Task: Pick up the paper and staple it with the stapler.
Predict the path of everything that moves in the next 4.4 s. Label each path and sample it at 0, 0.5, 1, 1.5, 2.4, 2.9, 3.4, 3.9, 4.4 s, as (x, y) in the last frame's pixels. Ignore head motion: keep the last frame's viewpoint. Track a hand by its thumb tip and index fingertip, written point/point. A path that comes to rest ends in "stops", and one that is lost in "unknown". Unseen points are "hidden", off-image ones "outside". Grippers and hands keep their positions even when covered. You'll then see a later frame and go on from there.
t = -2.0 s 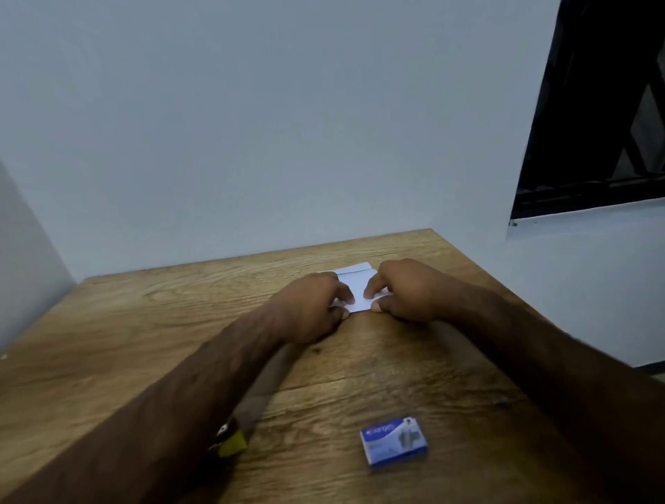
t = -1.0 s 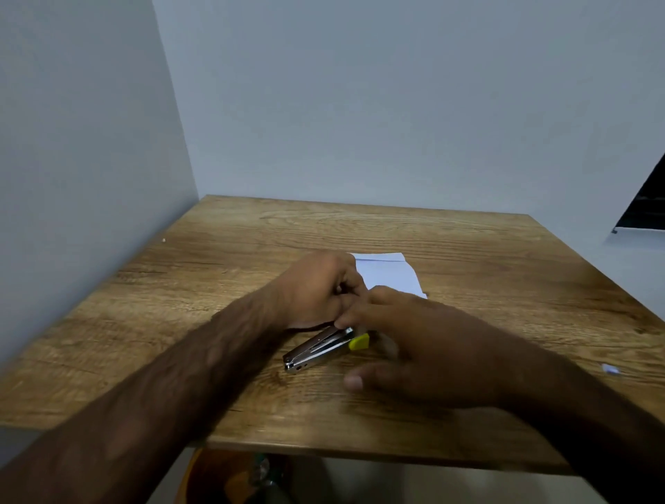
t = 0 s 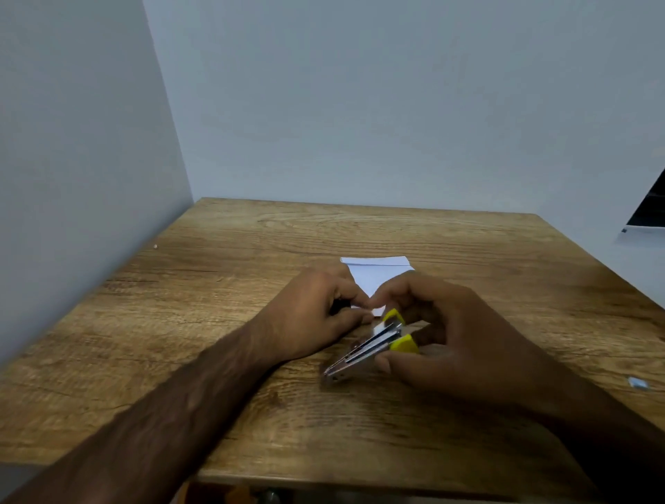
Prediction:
white folded paper: (376, 279) (375, 280) (373, 275) (370, 275) (390, 271) (399, 264) (397, 266) (385, 271) (385, 277)
metal stapler with yellow tips: (370, 347) (438, 331) (439, 307) (442, 319) (415, 299) (417, 299) (413, 297) (418, 352) (357, 371)
left hand: (371, 314)/(374, 316) (377, 311)/(378, 308) (381, 298)/(371, 311) (368, 303)/(374, 307) (371, 291)/(360, 303) (369, 289)/(364, 300) (365, 292)/(363, 299) (361, 290)/(366, 288) (362, 297)/(368, 292)
right hand: (385, 362)/(374, 310) (409, 319)/(393, 283) (405, 316)/(397, 279) (403, 278)/(394, 315) (387, 257)/(388, 292) (385, 258)/(385, 289) (384, 254)/(384, 291) (358, 328)/(377, 353) (325, 421)/(333, 359)

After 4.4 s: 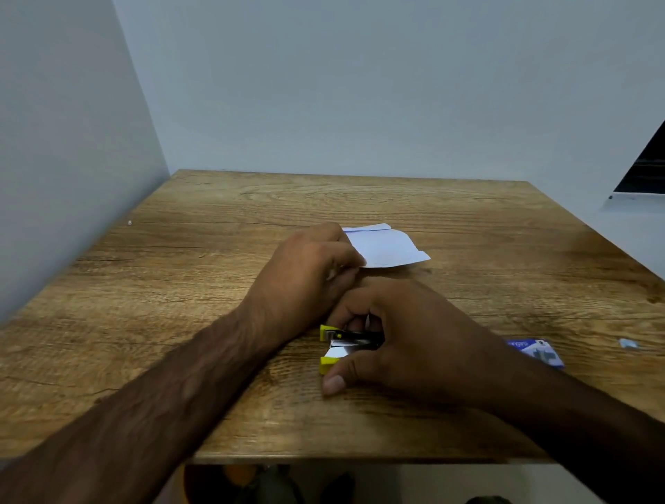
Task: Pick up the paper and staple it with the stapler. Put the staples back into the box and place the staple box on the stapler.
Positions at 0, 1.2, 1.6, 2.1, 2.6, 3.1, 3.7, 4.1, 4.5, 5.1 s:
white folded paper: (380, 246) (473, 236) (551, 223) (518, 191) (519, 191) stops
metal stapler with yellow tips: (351, 344) (338, 350) stops
blue staple box: (536, 353) (536, 353) (536, 353) (536, 353) (536, 353) (536, 353) (536, 353) (516, 356) (523, 359) (537, 359)
small strip of staples: (628, 343) (628, 343) (628, 343) (628, 343) (628, 343) (628, 343) (593, 338) (569, 335) (555, 351) (562, 346)
left hand: (355, 268)/(361, 264) (460, 263)/(449, 270) (538, 248)/(524, 255) (518, 212)/(501, 218) (506, 211)/(499, 215) (547, 333)/(521, 307) (535, 379)/(509, 337) (528, 373)/(508, 338) (527, 380)/(508, 333) (513, 381)/(512, 349)
right hand: (321, 396)/(327, 332) (491, 260)/(472, 254) (561, 245)/(555, 240) (520, 206)/(525, 201) (529, 221)/(541, 188) (660, 327)/(616, 309) (630, 359)/(623, 347) (581, 340)/(578, 346) (559, 356)/(559, 344) (567, 357)/(566, 347)

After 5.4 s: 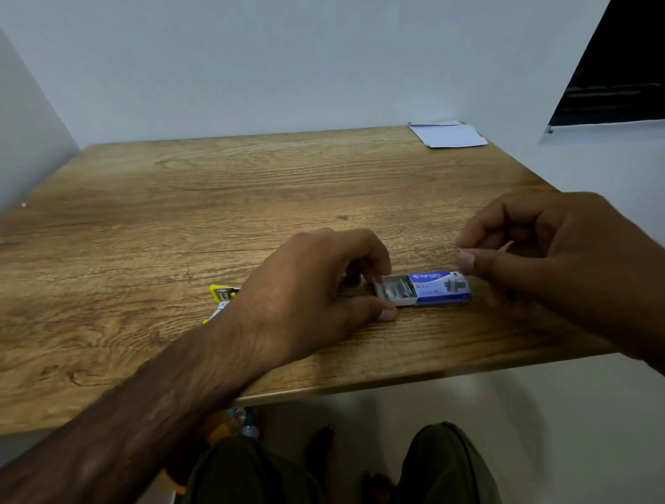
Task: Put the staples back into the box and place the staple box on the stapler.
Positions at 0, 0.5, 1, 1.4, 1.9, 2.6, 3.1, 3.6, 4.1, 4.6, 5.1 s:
metal stapler with yellow tips: (222, 300) (222, 300) (222, 300) (222, 300) (222, 300) (222, 300) (222, 300) (222, 300) (222, 300) (228, 317) (269, 194)
blue staple box: (431, 288) (413, 291) (402, 297) (402, 300) (427, 290) (419, 291) (420, 290) (416, 290) (260, 288) (261, 297) (278, 185)
small strip of staples: (459, 250) (404, 268) (385, 287) (387, 291) (390, 296) hidden hidden hidden hidden hidden hidden
left hand: (402, 309)/(393, 270) (401, 311)/(386, 273) (398, 312)/(383, 263) (398, 311)/(384, 262) (387, 321)/(376, 262) (402, 300)/(399, 281) (406, 300)/(399, 276) (367, 316)/(361, 268) (210, 347)/(208, 271) (221, 326)/(232, 282) (256, 200)/(263, 179)
right hand: (456, 259)/(461, 248) (408, 265)/(392, 264) (391, 297)/(387, 296) (396, 296)/(378, 303) (462, 326)/(421, 259) (432, 307)/(417, 275) (426, 306)/(411, 279) (418, 313)/(403, 279) (255, 311)/(244, 278) (263, 324)/(236, 280) (287, 200)/(273, 182)

